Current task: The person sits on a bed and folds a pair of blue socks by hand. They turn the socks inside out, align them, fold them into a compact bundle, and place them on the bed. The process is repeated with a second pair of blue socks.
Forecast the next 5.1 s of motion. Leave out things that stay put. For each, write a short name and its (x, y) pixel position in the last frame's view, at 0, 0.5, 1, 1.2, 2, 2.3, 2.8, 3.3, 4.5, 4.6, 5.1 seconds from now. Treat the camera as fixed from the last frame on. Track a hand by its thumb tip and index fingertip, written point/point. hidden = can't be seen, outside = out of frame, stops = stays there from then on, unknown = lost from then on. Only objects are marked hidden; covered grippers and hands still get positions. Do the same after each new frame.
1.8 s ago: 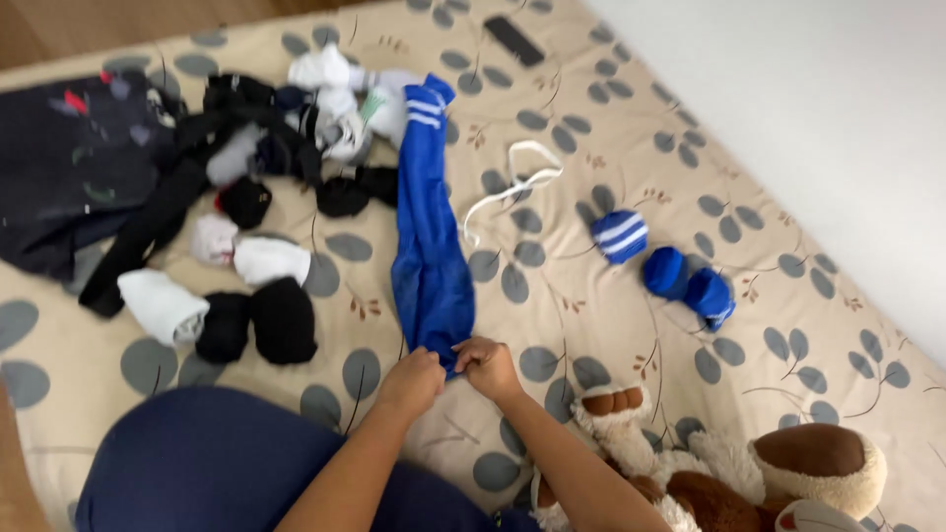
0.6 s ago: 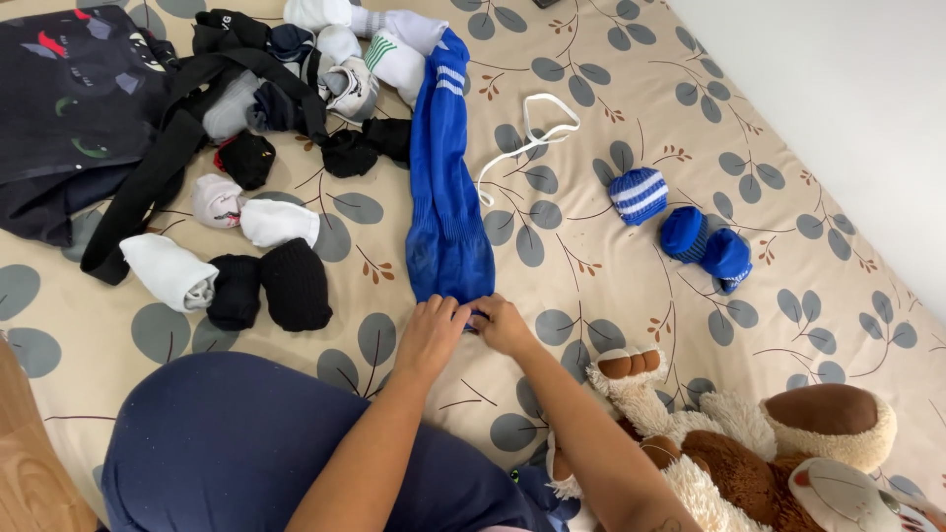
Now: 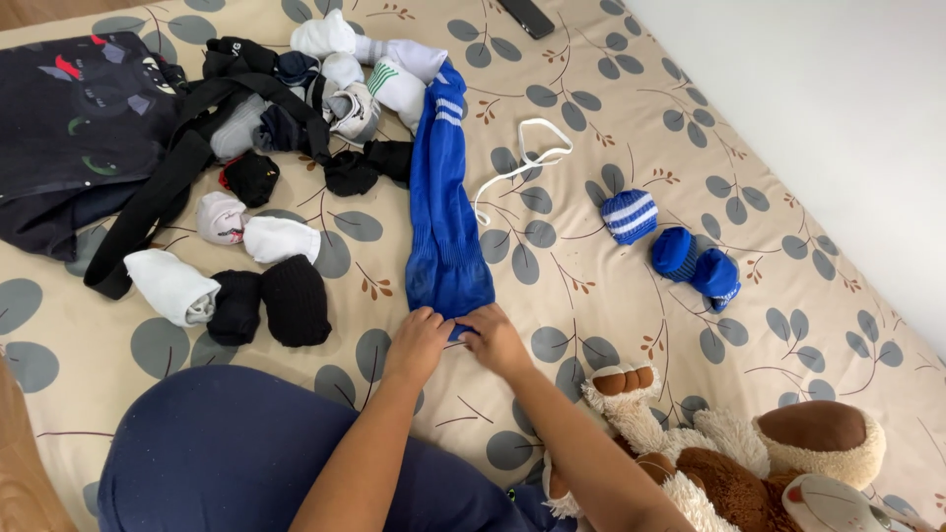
pair of long blue socks with white stripes: (443, 207) (441, 209) (441, 209) (439, 208) (437, 218) (439, 221) (439, 219) (435, 214) (431, 213) (431, 215) (429, 239)
left hand: (442, 336)/(449, 325) (439, 330)/(446, 309) (444, 348)/(442, 311) (444, 348)/(441, 312) (442, 329)/(443, 318) (445, 330)/(439, 319) (432, 326)/(439, 323) (436, 334)/(434, 333) (441, 340)/(417, 294) (445, 345)/(424, 294) (454, 354)/(432, 314)
right hand: (461, 334)/(455, 321) (443, 340)/(442, 309) (450, 338)/(446, 311) (451, 333)/(446, 315) (452, 328)/(447, 315) (455, 336)/(447, 316) (476, 311)/(474, 322) (450, 329)/(442, 310) (450, 306)/(448, 295) (452, 311)/(448, 299) (447, 329)/(440, 329)

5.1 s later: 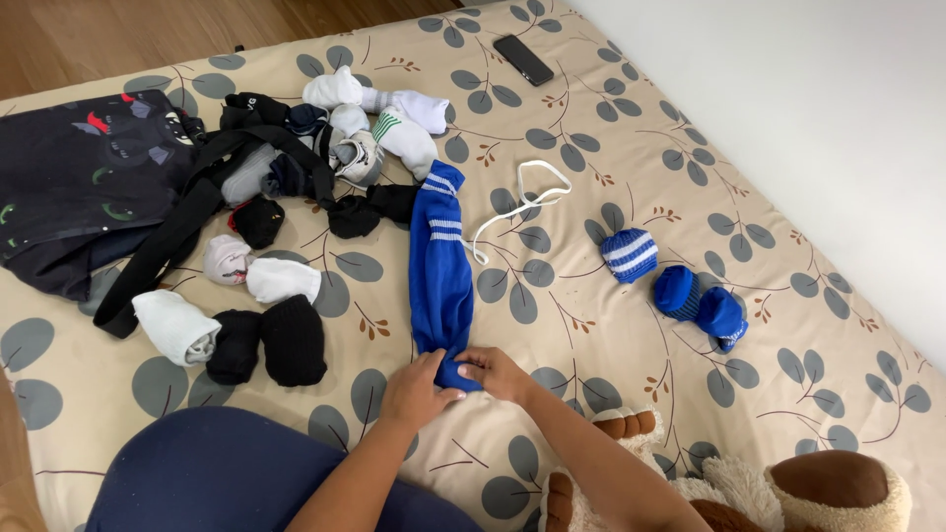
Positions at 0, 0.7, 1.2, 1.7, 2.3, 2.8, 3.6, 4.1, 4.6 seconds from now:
pair of long blue socks with white stripes: (440, 278) (436, 277) (442, 284) (443, 279) (442, 294) (448, 301) (451, 321) stops
left hand: (464, 393)/(442, 351) (446, 370)/(431, 373) (433, 371)/(435, 343) (442, 367)/(427, 332) (446, 354)/(425, 336) (438, 347)/(430, 372) (459, 394)/(453, 366) (464, 392)/(449, 367) (462, 384)/(447, 369)
right hand: (457, 367)/(450, 366) (436, 388)/(437, 350) (444, 343)/(452, 333) (443, 371)/(437, 332) (448, 376)/(449, 342) (442, 375)/(449, 351) (478, 319)/(473, 289) (464, 304)/(463, 291) (474, 401)/(455, 369)

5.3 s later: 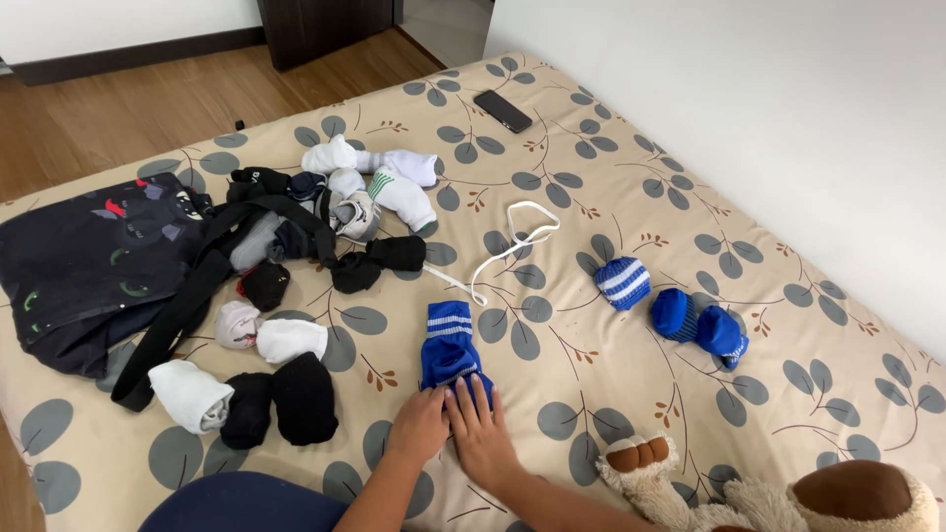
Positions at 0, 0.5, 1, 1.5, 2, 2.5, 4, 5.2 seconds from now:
pair of long blue socks with white stripes: (452, 355) (453, 364) (457, 368) (447, 366) (430, 388) (434, 382) (396, 402) (445, 385)
left hand: (445, 406)/(447, 402) (452, 419)/(444, 382) (454, 406)/(436, 387) (441, 397)/(440, 382) (443, 382)/(424, 376) (424, 374)/(425, 372) (380, 375)/(359, 381) (431, 373)/(428, 359)
right hand: (456, 424)/(446, 391) (458, 418)/(456, 384) (453, 421)/(450, 376) (445, 394)/(458, 366) (430, 416)/(450, 377) (429, 423)/(436, 359) (419, 435)/(409, 393) (422, 433)/(451, 373)

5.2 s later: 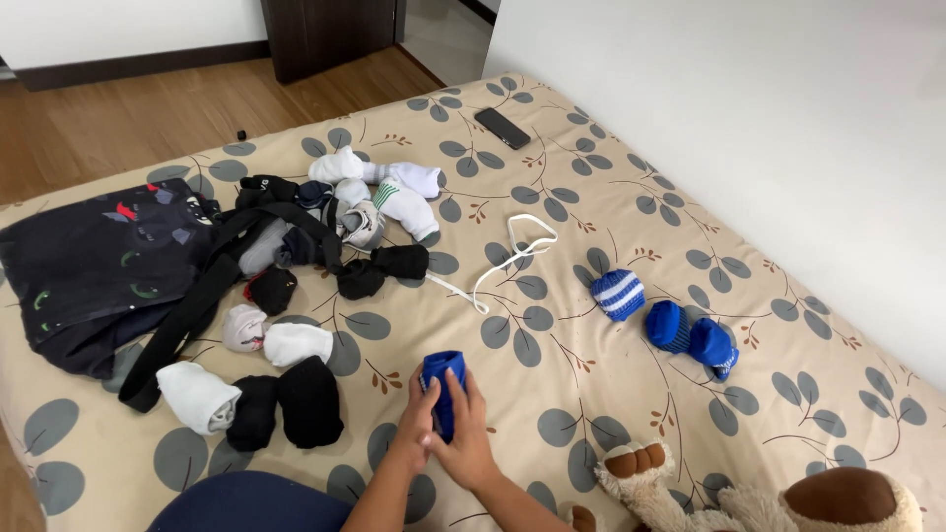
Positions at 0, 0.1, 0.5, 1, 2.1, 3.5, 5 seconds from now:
pair of long blue socks with white stripes: (445, 387) (446, 381) (444, 391) (416, 370) (385, 372) (455, 375) (439, 403)
left hand: (432, 375)/(427, 363) (424, 372)/(438, 360) (434, 378)/(431, 377) (420, 373)/(414, 378) (388, 375)/(372, 364) (419, 350)/(428, 347) (429, 376)/(419, 372)
right hand: (423, 432)/(451, 375) (418, 419)/(453, 363) (464, 375)/(465, 373) (418, 402)/(422, 385) (413, 386)/(409, 377) (434, 346)/(431, 364) (424, 424)/(459, 379)

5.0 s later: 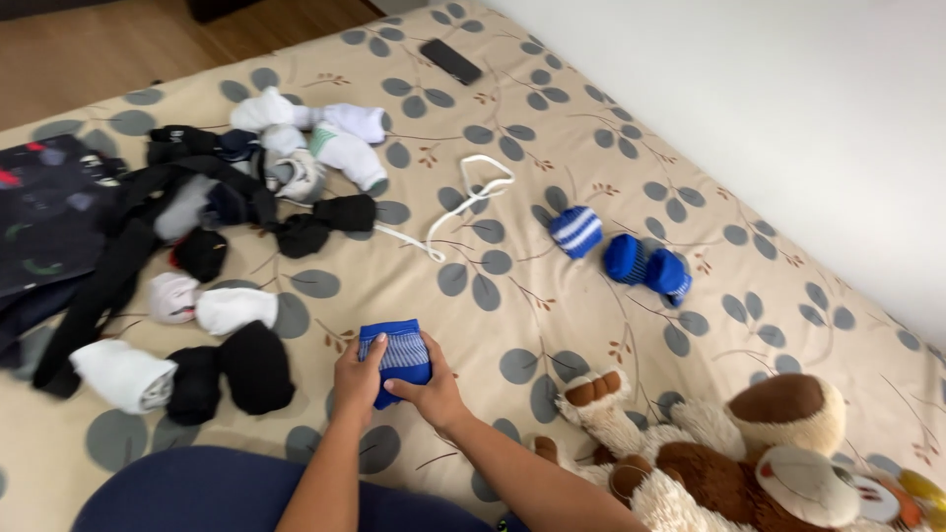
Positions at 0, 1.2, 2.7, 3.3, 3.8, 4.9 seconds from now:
pair of long blue socks with white stripes: (395, 359) (656, 305) stops
left hand: (385, 333)/(375, 330) (459, 408)/(441, 345) (451, 401)/(439, 343) (458, 395)/(441, 341) (460, 395)/(442, 343) (455, 401)/(444, 345)
right hand: (382, 381)/(417, 333) (483, 215)/(503, 201) (500, 240)/(528, 249) (485, 195)/(487, 187) (450, 192)/(438, 196) (511, 301)/(557, 319)

